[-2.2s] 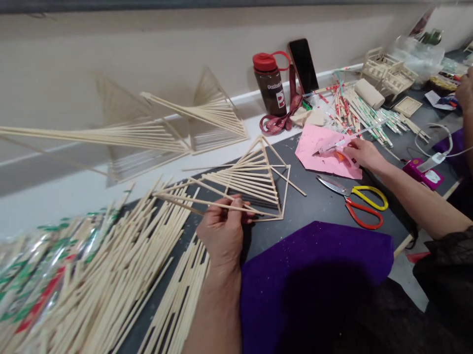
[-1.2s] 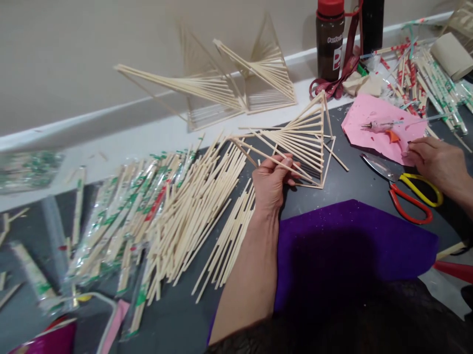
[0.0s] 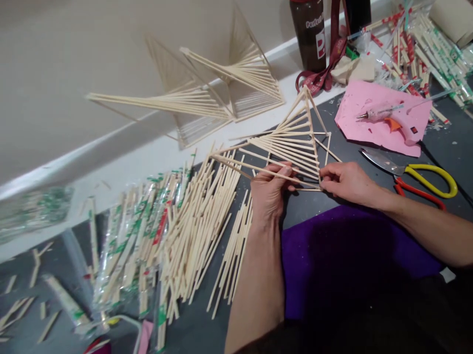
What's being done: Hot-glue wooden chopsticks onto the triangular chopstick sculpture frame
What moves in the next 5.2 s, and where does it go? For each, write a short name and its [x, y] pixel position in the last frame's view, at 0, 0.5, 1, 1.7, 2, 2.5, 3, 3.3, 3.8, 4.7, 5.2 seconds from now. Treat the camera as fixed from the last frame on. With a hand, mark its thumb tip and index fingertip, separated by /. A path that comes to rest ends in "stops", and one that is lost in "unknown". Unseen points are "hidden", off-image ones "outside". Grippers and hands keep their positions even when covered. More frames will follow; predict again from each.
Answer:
wooden chopstick rib: [287, 173] [286, 170] [287, 170] [286, 167] [284, 167] stops
left hand: [293, 167]/[289, 169] [295, 166]/[289, 171] [294, 165]/[289, 169] [291, 166]/[290, 169] [280, 164]/[288, 168] [273, 160]/[282, 165] [276, 159]/[276, 167] [275, 159]/[276, 166] [276, 156]/[277, 168] stops

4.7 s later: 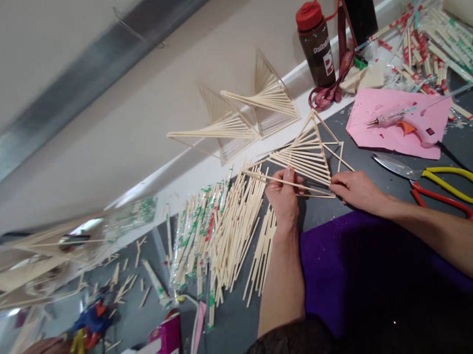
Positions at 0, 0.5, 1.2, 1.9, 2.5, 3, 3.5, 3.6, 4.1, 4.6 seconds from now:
left hand: [294, 165]/[294, 176] [294, 166]/[293, 177] [292, 167]/[294, 179] [225, 185]/[224, 183] [264, 169]/[262, 162] [271, 173]/[264, 165] [270, 171]/[268, 165] stops

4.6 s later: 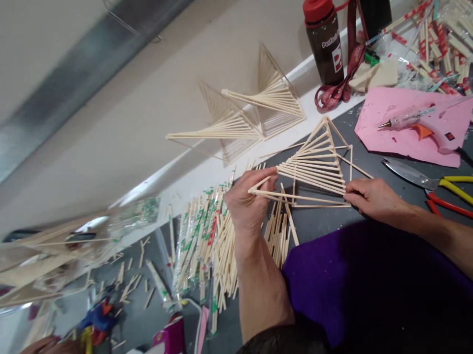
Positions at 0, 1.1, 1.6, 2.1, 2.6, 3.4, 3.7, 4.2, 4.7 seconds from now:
left hand: [276, 176]/[276, 170] [274, 175]/[273, 169] [274, 177]/[275, 171] [276, 175]/[274, 169] [275, 178]/[268, 169] [275, 177]/[273, 173] [274, 176]/[273, 173] [275, 177]/[270, 169] [269, 204]/[266, 186]

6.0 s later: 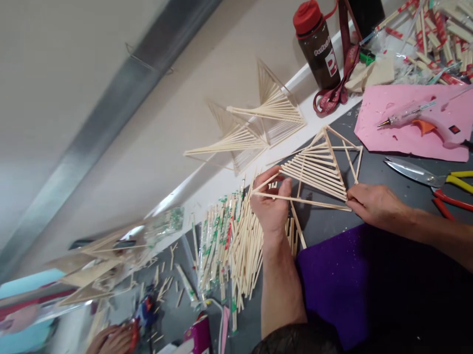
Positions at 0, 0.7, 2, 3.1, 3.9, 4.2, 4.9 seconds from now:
left hand: [289, 179]/[280, 169] [281, 176]/[276, 169] [279, 174]/[279, 168] stops

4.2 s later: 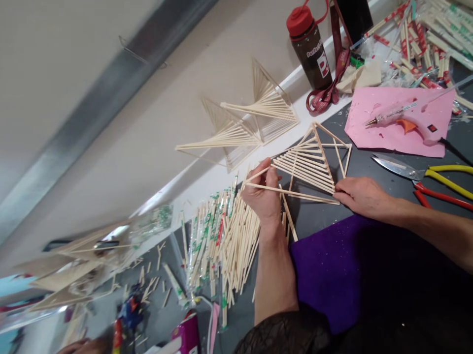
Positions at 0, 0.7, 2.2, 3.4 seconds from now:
single wooden chopstick: [339, 158] [339, 158] [344, 150] [338, 155]
left hand: [272, 168]/[269, 160] [272, 167]/[271, 162] [279, 167]/[270, 157] [280, 186]/[282, 182]
right hand: [336, 193]/[337, 198] [335, 192]/[337, 197] [352, 175]/[348, 182] [347, 178]/[344, 174]

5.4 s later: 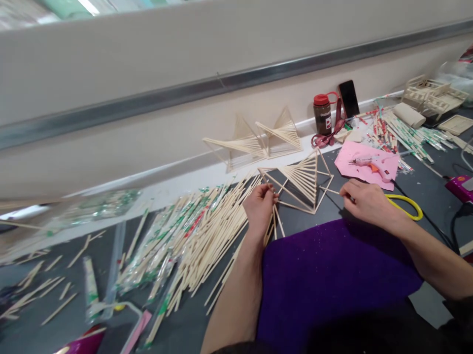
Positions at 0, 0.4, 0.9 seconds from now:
left hand: [273, 189]/[274, 187] [277, 191]/[276, 185] [282, 245]/[286, 226]
right hand: [348, 196]/[343, 196] [341, 172]/[341, 171] [312, 106]/[318, 92]

